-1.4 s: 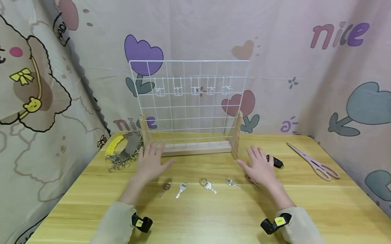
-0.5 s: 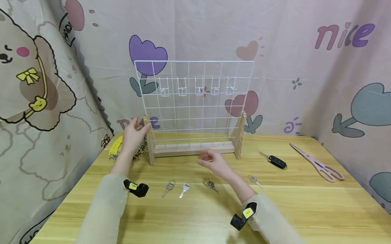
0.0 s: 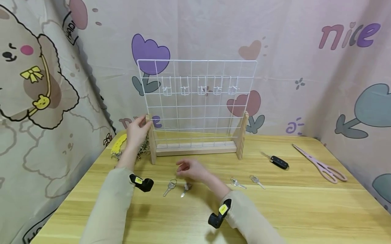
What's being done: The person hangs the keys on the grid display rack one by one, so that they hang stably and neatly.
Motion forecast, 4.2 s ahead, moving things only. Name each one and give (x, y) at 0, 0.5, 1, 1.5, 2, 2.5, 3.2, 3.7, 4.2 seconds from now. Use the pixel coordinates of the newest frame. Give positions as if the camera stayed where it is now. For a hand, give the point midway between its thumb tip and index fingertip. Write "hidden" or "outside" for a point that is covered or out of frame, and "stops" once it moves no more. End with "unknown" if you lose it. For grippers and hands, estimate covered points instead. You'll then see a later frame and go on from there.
silver key with small ring: (170, 187) (170, 187) (170, 188) (180, 169) (180, 141) (171, 113) (164, 97) (166, 101) (167, 100)
right hand: (172, 171) (166, 182) (168, 184) (174, 165) (175, 132) (166, 105) (160, 89) (162, 98) (176, 121)

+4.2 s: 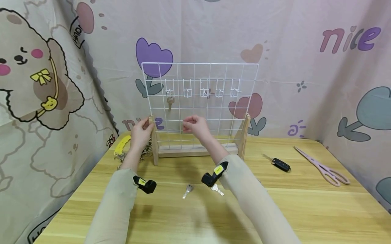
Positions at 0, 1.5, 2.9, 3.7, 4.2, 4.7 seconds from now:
silver key with tiny ring: (188, 190) (188, 190) (191, 186) (196, 168) (195, 151) (194, 125)
right hand: (179, 123) (186, 186) (186, 188) (190, 165) (191, 146) (189, 119)

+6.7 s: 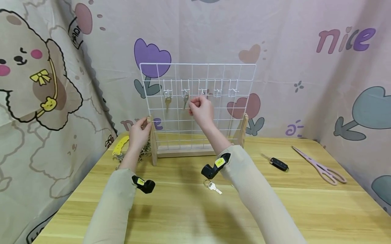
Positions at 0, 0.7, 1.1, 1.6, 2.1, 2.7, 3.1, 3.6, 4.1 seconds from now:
silver key with large ring: (212, 186) (212, 186) (212, 186) (212, 186) (209, 184) (210, 190) (210, 189) (210, 167) (209, 148)
right hand: (186, 103) (200, 139) (206, 166) (203, 180) (201, 183) (203, 187) (204, 182) (206, 165) (206, 140)

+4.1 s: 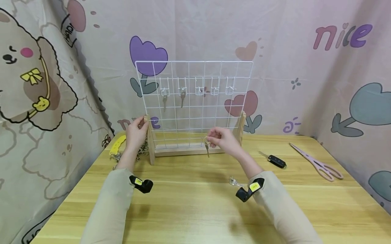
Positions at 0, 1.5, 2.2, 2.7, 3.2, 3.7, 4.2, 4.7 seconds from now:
silver key with large ring: (207, 146) (200, 99) stops
right hand: (204, 139) (200, 90) (199, 93) (202, 102) (216, 133) (232, 165) (228, 179) (229, 179)

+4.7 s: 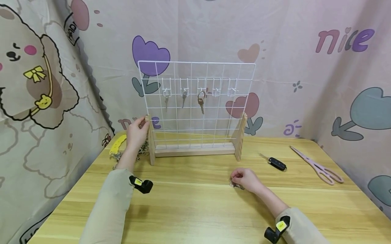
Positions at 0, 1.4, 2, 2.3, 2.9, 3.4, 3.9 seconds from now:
silver key with small ring: (235, 184) (232, 143) (224, 117) (222, 106) (220, 100) (218, 101) (216, 99)
right hand: (229, 181) (230, 136) (223, 108) (221, 96) (220, 89) (217, 94) (230, 117)

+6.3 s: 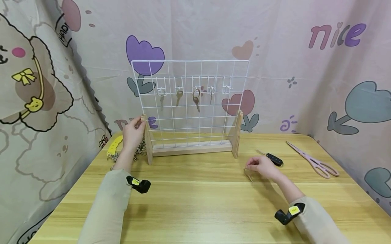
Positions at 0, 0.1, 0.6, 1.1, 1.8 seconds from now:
silver key with thin ring: (248, 174) (246, 169) (245, 140) (240, 111) (232, 95)
right hand: (244, 168) (245, 164) (243, 133) (237, 102) (230, 85)

